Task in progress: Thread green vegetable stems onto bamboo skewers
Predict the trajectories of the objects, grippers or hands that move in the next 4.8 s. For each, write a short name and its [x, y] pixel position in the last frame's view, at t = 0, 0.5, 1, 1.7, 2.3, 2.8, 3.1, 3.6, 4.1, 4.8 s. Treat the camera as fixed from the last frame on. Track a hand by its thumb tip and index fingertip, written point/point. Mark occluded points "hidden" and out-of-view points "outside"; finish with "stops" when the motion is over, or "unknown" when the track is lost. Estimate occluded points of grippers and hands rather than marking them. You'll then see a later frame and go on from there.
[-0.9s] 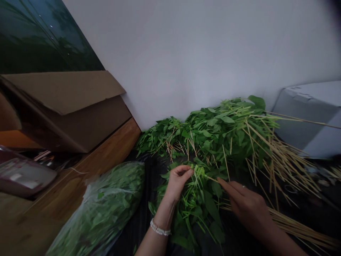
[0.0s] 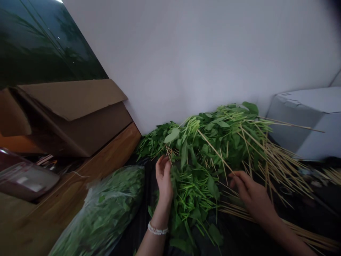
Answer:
bamboo skewer loaded with greens: [212, 147] [200, 158] [175, 132] [179, 146] stops
pile of loose leafy stems: [192, 203] [192, 203] [192, 203] [192, 203] [194, 200] [196, 195] [195, 197] [196, 197] [199, 199] [199, 201]
left hand: [169, 162]/[166, 157] [223, 180]/[231, 178] [180, 147]/[182, 152] [174, 163]/[176, 158] [182, 220]/[188, 188] [179, 214]/[190, 185] [209, 203]/[213, 186] [206, 175]/[208, 171] [190, 173]/[191, 169] [194, 202]/[190, 198]
right hand: [234, 178]/[229, 179] [229, 187]/[222, 183] [221, 194]/[215, 181] [221, 192]/[216, 180] [231, 183]/[226, 178] [229, 184]/[224, 182] [229, 184]/[224, 183] [233, 183]/[229, 184] [242, 202]/[242, 208] [243, 201]/[236, 203]

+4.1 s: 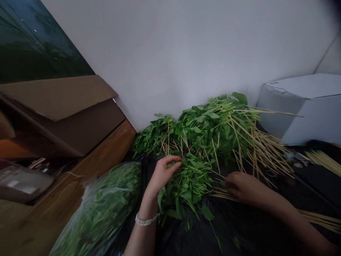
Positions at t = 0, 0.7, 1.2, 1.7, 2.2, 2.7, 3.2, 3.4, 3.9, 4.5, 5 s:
bamboo skewer: hidden hidden [213, 172] [206, 179] [204, 173] stops
leafy green stem: hidden hidden hidden hidden [173, 178] [188, 198] [186, 197] [186, 197] [184, 195] [187, 196] [189, 193]
left hand: [182, 164]/[184, 160] [188, 190]/[184, 187] [188, 178]/[191, 177] [186, 183]/[190, 181] [165, 158]/[164, 156] [191, 173]/[190, 170] [190, 174]/[190, 170] [191, 174]/[191, 170] [189, 173]/[189, 169] [191, 174]/[191, 171] [192, 174]/[191, 171]
right hand: [232, 187]/[232, 192] [233, 186]/[227, 189] [221, 182]/[219, 186] [214, 183]/[207, 181] [216, 179]/[208, 174] [218, 181]/[207, 173] stops

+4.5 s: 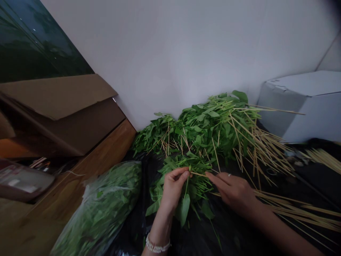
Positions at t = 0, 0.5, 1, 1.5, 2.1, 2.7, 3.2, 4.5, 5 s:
bamboo skewer: [201, 175] [203, 174] [203, 175] [206, 178] [210, 165] [209, 167] [204, 173] [203, 175] [203, 176]
leafy green stem: [187, 194] [189, 192] [191, 193] [200, 200] [207, 189] [203, 188] [200, 190] stops
leafy green stem: hidden hidden hidden hidden hidden [172, 175] [184, 184] [187, 185] [188, 186]
left hand: [191, 172]/[191, 169] [192, 172]/[191, 169] [197, 174]/[194, 173] [207, 181]/[206, 180] [189, 178]/[193, 173] [169, 155]/[169, 149] [187, 169]/[186, 166] [190, 172]/[190, 169] [192, 173]/[190, 171]
right hand: [219, 181]/[206, 174] [219, 180]/[208, 173] [217, 182]/[208, 176] [214, 185]/[205, 178] [221, 174]/[215, 167] [219, 176]/[213, 170] [217, 181]/[209, 174] stops

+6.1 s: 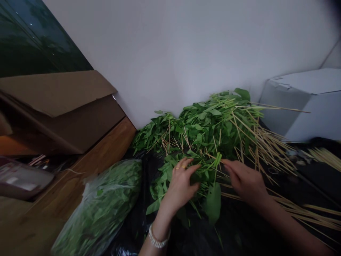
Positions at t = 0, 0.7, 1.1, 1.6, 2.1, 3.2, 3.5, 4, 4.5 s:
bamboo skewer: [217, 160] [228, 151] [229, 150] [226, 152] [218, 161] [205, 171] stops
leafy green stem: [215, 183] [219, 170] [221, 169] [219, 170] [213, 180] [206, 189] stops
leafy green stem: [208, 169] [216, 161] [217, 160] [215, 160] [208, 168] [202, 180] stops
leafy green stem: hidden hidden hidden [198, 167] [183, 180] [189, 182] stops
left hand: [197, 182]/[201, 167] [190, 172]/[189, 157] [194, 177]/[201, 175] [196, 167]/[200, 166] [187, 160]/[187, 157] [193, 167]/[195, 164] [193, 167]/[194, 165] [193, 168]/[193, 165] [194, 168]/[194, 167]
right hand: [227, 169]/[220, 162] [236, 160]/[231, 155] [238, 160]/[232, 154] [236, 162]/[229, 155] [227, 170]/[221, 163] [220, 178]/[210, 172] stops

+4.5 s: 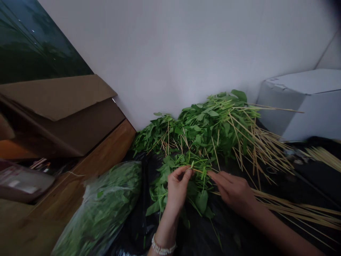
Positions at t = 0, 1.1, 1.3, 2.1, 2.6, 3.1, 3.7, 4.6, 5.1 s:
bamboo skewer: [204, 173] [214, 162] [222, 153] [220, 157] [221, 156] [220, 157] [203, 173] [203, 173] [203, 177]
leafy green stem: [204, 191] [215, 189] [220, 178] [221, 185] [219, 182] [217, 183] [206, 195] [206, 195] [205, 199]
leafy green stem: [190, 183] [206, 178] [230, 169] [213, 177] [211, 176] [209, 176] [197, 191] [196, 190] [198, 195]
leafy green stem: hidden hidden hidden hidden [196, 197] [183, 173] [187, 184] [191, 182] [194, 186]
left hand: [193, 169]/[193, 168] [193, 170]/[193, 167] [194, 184]/[198, 184] [186, 181]/[192, 178] [190, 206]/[196, 204] [175, 174]/[175, 172] [188, 172]/[186, 168] [192, 172]/[190, 170] [199, 177]/[196, 176]
right hand: [217, 179]/[207, 173] [225, 171]/[217, 165] [233, 168]/[226, 159] [231, 166]/[225, 159] [231, 165]/[226, 159] [230, 167]/[224, 160] [222, 181]/[208, 173] [221, 183]/[207, 174] [218, 184]/[207, 176]

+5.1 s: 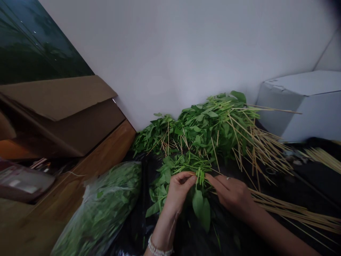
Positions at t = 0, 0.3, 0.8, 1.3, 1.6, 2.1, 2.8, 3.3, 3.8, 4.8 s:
bamboo skewer: [202, 177] [213, 164] [228, 151] [229, 151] [226, 152] [211, 165] [203, 173] [203, 175] [202, 176] hidden
leafy green stem: [205, 199] [217, 190] [225, 178] [223, 175] [220, 176] [211, 189] [206, 195] [205, 196] [204, 196] hidden
leafy green stem: [198, 196] [208, 183] [219, 169] [216, 168] [213, 169] [204, 185] [197, 193] [196, 193] [196, 194] hidden
leafy green stem: [193, 186] [195, 187] [205, 167] [204, 166] [203, 167] [193, 186] [191, 185] [191, 186] [191, 187] hidden
leafy green stem: hidden hidden hidden hidden [181, 176] [176, 179] [186, 180] [188, 182] [190, 182] hidden
left hand: [198, 178]/[196, 176] [182, 171]/[184, 168] [190, 192]/[191, 189] [188, 181]/[193, 179] [182, 169]/[183, 166] [174, 164]/[172, 160] [189, 171]/[188, 169] [192, 172]/[190, 170] [195, 173]/[193, 173] [171, 171]/[174, 169]
right hand: [217, 184]/[206, 177] [229, 173]/[218, 165] [237, 161]/[233, 154] [237, 161]/[233, 153] [235, 162]/[231, 155] [225, 173]/[217, 166] [220, 181]/[209, 174] [219, 183]/[208, 175] [218, 184]/[207, 176] unknown

